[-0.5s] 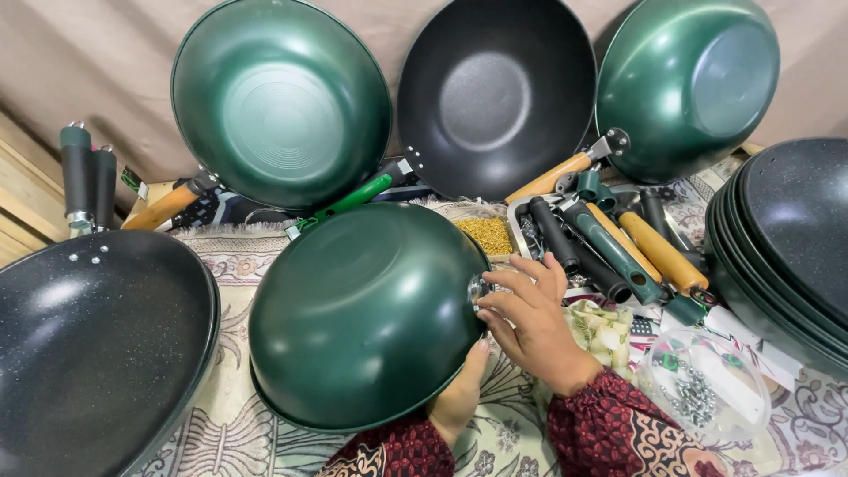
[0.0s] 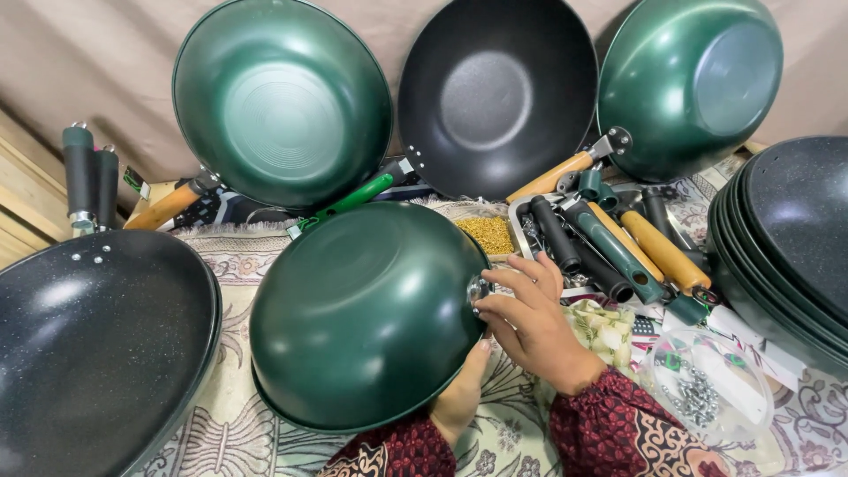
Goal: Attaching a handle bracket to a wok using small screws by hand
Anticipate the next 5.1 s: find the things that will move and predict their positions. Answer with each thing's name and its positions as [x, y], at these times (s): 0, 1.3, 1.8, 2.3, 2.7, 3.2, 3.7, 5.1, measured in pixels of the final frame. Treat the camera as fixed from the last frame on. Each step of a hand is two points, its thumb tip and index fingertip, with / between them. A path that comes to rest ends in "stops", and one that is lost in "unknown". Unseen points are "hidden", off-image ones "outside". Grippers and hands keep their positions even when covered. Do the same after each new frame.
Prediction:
green wok: [367, 315] [366, 314] [367, 315] [368, 315] [367, 314] [368, 314] [368, 315] [359, 340]
metal handle bracket: [481, 291] [481, 294] [481, 295] [481, 292] [480, 293] [479, 294] [480, 295] [478, 372]
left hand: [488, 340]/[471, 298] [485, 337]/[465, 301] [485, 337]/[470, 302] [485, 340]/[464, 300] [485, 338]/[464, 302] [484, 339]/[469, 302] [483, 340]/[465, 304] [439, 386]/[451, 381]
right hand: [485, 311]/[480, 307] [484, 313]/[482, 309] [481, 314]/[484, 311] [485, 313]/[482, 313] [483, 313]/[481, 309] [481, 313]/[481, 309] [481, 312]/[481, 312] [506, 420]/[507, 374]

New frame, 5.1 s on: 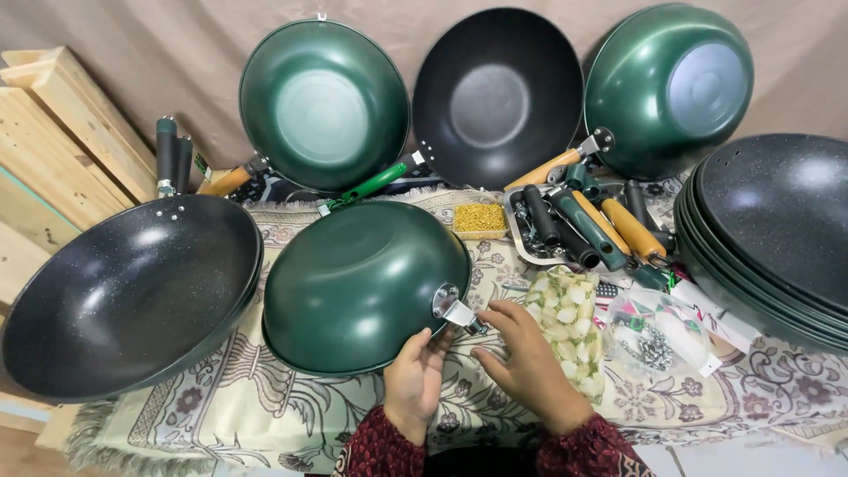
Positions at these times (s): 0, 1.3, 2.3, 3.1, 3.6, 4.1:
green wok: [364, 286] [374, 304] [374, 304] [372, 310] [375, 322] [405, 327]
metal handle bracket: [456, 310] [466, 344] [464, 342] [470, 349] [489, 359] [559, 343]
left hand: [428, 330]/[438, 326] [438, 359]/[456, 343] [425, 355]/[448, 339] [431, 361]/[451, 347] [456, 381]/[455, 349] [397, 401]/[386, 360]
right hand: [476, 351]/[479, 313] [481, 365]/[480, 348] [475, 365]/[475, 339] [495, 347]/[482, 315] [474, 338]/[487, 296] [510, 299]/[518, 294]

